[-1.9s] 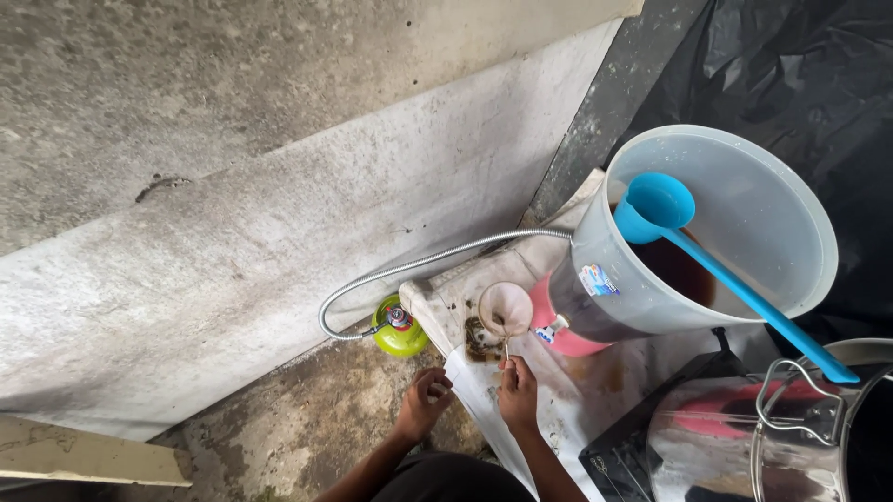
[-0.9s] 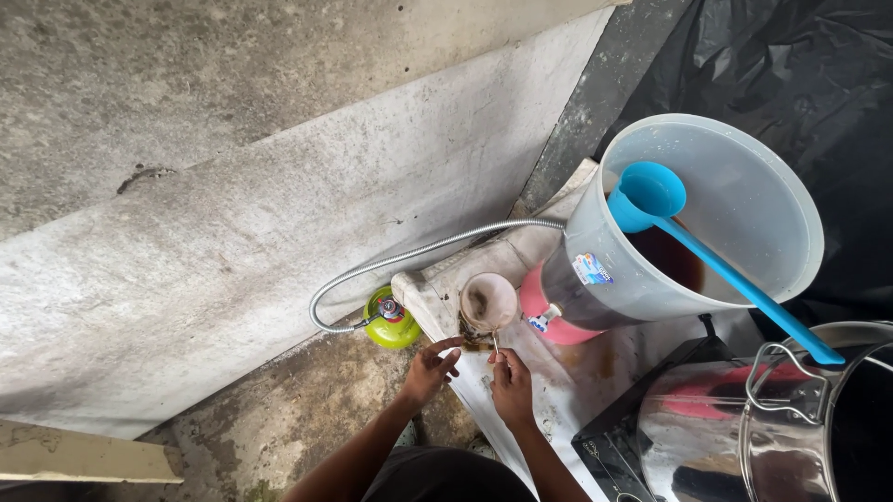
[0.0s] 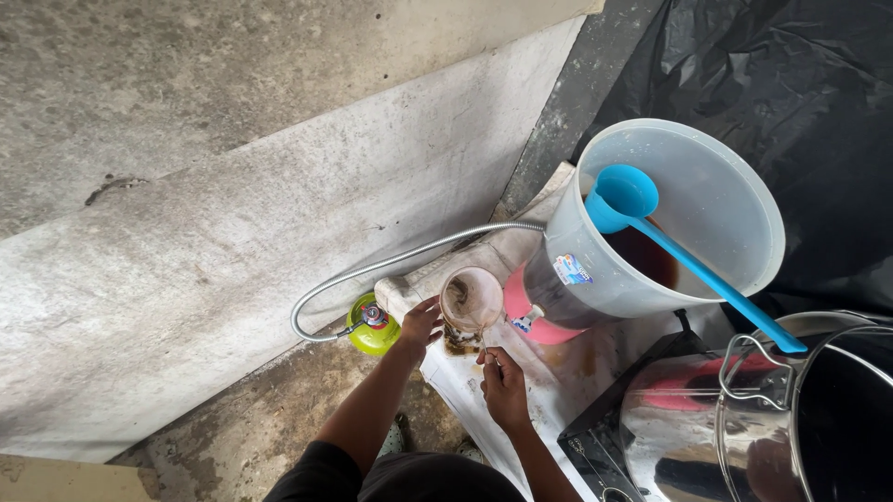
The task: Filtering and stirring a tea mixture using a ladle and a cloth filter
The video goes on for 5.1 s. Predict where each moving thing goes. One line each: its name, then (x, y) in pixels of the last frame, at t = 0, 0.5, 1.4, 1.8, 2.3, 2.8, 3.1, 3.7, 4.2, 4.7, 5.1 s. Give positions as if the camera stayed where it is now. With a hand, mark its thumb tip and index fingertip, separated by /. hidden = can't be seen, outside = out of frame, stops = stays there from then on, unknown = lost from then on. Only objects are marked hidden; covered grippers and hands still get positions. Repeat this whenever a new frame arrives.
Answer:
cloth tea filter with wire handle: (472, 300) (475, 301) (483, 307) (488, 305) (480, 309) (487, 305) (487, 303) (497, 308) (484, 314) stops
left hand: (442, 304)/(443, 297) (457, 309)/(453, 305) (453, 289)/(456, 294) (460, 307)/(462, 307) (469, 313)/(469, 310) (488, 325)/(489, 317) (471, 321)/(475, 316) (453, 309)/(452, 308) (453, 289)/(455, 296) (461, 304)/(466, 308) (472, 322)/(477, 311)
right hand: (486, 354)/(480, 368) (490, 357)/(483, 370) (496, 360)/(487, 372) (499, 359)/(489, 370) (495, 363)/(486, 375) (499, 359)/(488, 371) (499, 359)/(489, 370) (505, 364)/(494, 377) (496, 368)/(487, 383) stops

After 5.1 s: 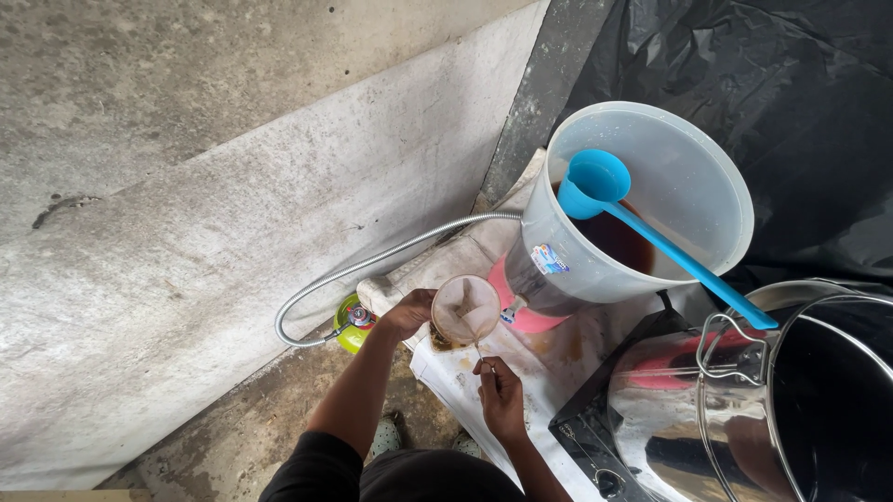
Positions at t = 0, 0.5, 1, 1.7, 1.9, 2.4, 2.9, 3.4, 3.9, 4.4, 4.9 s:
left hand: (457, 318)/(461, 305) (453, 310)/(448, 294) (453, 318)/(454, 301) (447, 306)/(454, 300) (445, 291)/(458, 302) (456, 311)/(457, 299) (460, 319)/(457, 301) (469, 326)/(473, 293) (459, 320)/(460, 310) (463, 319)/(468, 313) (444, 303)/(446, 305)

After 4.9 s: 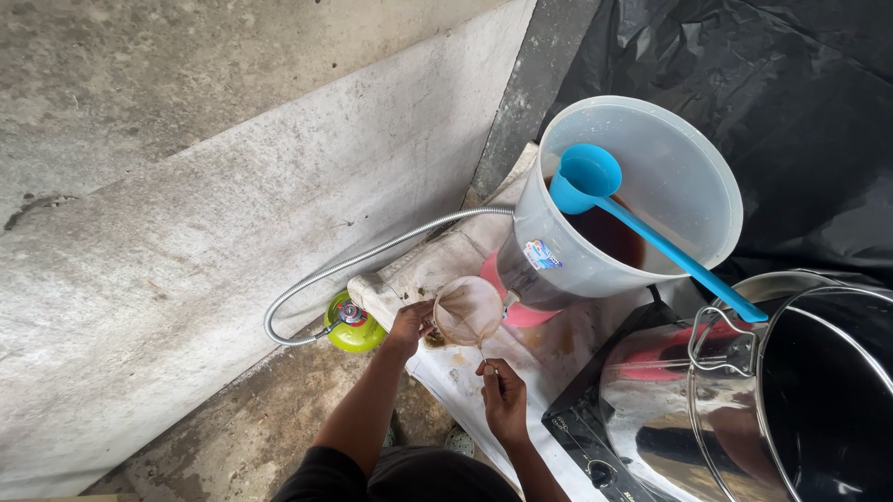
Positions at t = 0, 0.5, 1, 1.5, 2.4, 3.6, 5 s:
cloth tea filter with wire handle: (467, 310) (465, 312) (468, 312) (471, 310) (479, 310) (485, 299) (476, 304)
left hand: (436, 299)/(438, 301) (441, 299)/(445, 299) (443, 302)/(438, 297) (436, 302)/(435, 299) (440, 302)/(445, 300) (435, 305)/(432, 311) (438, 317)/(431, 316)

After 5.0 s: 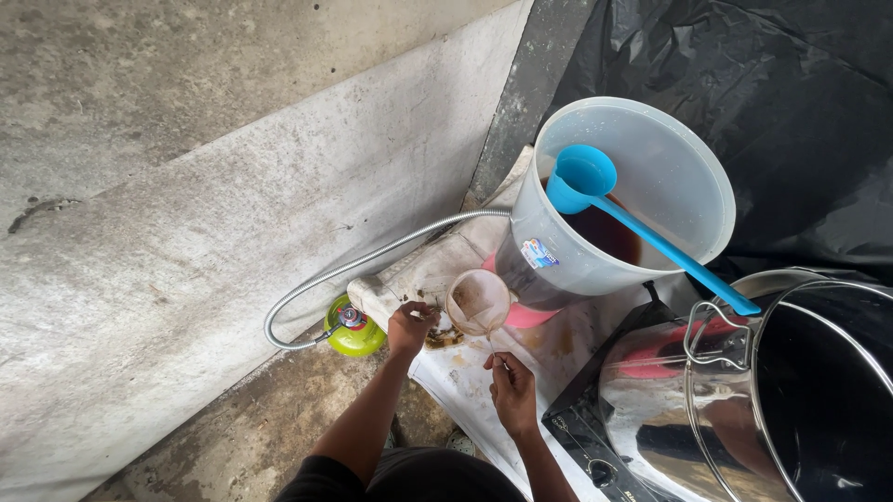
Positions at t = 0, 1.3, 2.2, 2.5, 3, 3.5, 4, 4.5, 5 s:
cloth tea filter with wire handle: (477, 303) (459, 321) (461, 326) (463, 326) (458, 328) (458, 329) (460, 317) (461, 313) (459, 309)
left hand: (439, 317)/(433, 316) (427, 297)/(422, 300) (436, 309)/(439, 302) (441, 302)/(434, 305) (436, 300)/(429, 309) (436, 308)/(423, 304) (446, 318)/(434, 305) (445, 318)/(434, 309) (428, 321)/(428, 305)
right hand: (496, 358)/(486, 372) (490, 373)/(480, 387) (490, 381)/(481, 390) (491, 381)/(481, 391) (488, 382)/(479, 392) (490, 383)/(480, 392) (488, 372)/(480, 381) (487, 367)/(479, 378) (484, 362)/(475, 372)

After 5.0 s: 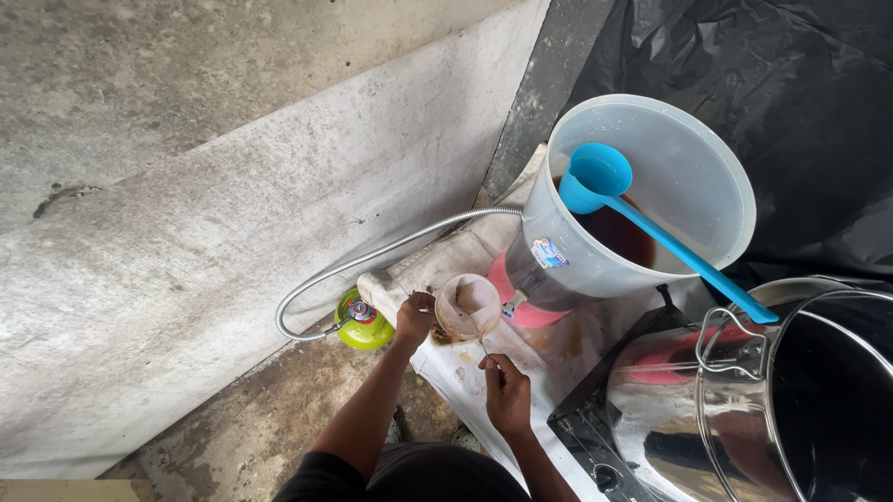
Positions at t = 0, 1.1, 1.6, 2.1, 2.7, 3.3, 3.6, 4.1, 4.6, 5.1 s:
cloth tea filter with wire handle: (467, 307) (467, 299) (455, 307) (464, 298) (455, 305) (455, 306) (458, 312) (468, 313) (504, 296) (492, 290)
left hand: (435, 318)/(436, 301) (429, 326)/(426, 308) (440, 333)/(430, 311) (440, 329)/(430, 308) (435, 324)/(425, 305) (432, 288)/(434, 286) (429, 286)/(444, 282) (438, 285)/(434, 290) (444, 298)/(441, 282) (452, 300)/(444, 280)
right hand: (490, 361)/(480, 372) (484, 355)/(473, 363) (474, 359)/(466, 369) (482, 362)/(470, 368) (474, 360)/(467, 371) (481, 370)/(473, 384) (483, 376)/(475, 389) (493, 378)/(483, 390) (518, 361)/(505, 374) (505, 348)/(501, 344)

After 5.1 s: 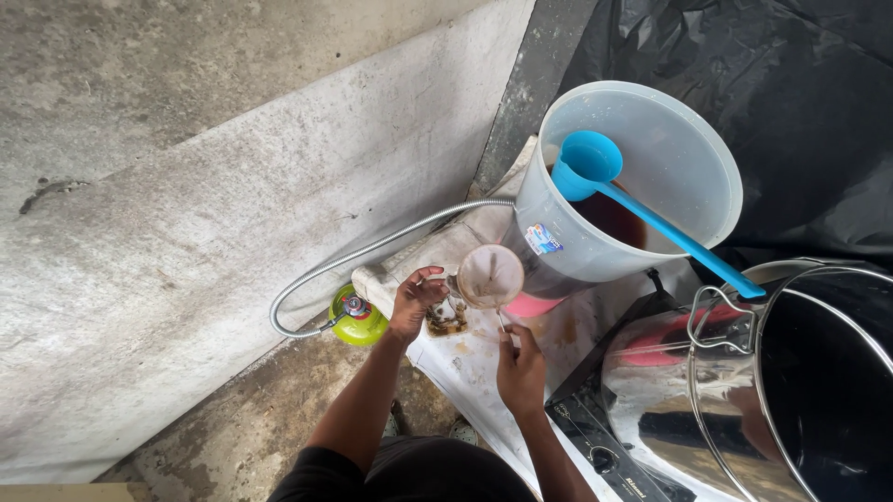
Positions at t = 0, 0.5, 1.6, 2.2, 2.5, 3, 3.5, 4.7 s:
cloth tea filter with wire handle: (490, 278) (464, 252) (448, 253) (450, 252) (450, 250) (455, 250) (455, 244) (469, 243)
left hand: (450, 289)/(442, 270) (444, 301)/(423, 286) (439, 306)/(429, 285) (448, 304)/(432, 284) (440, 308)/(430, 288) (440, 303)/(438, 301) (432, 305)/(432, 304) (423, 303)/(424, 300)
right hand: (503, 333)/(500, 331) (449, 301)/(450, 300) (445, 310)/(442, 308) (443, 302)/(444, 297) (446, 303)/(445, 300) (448, 298)/(446, 301) (436, 301)/(434, 299) (441, 300)/(441, 298)

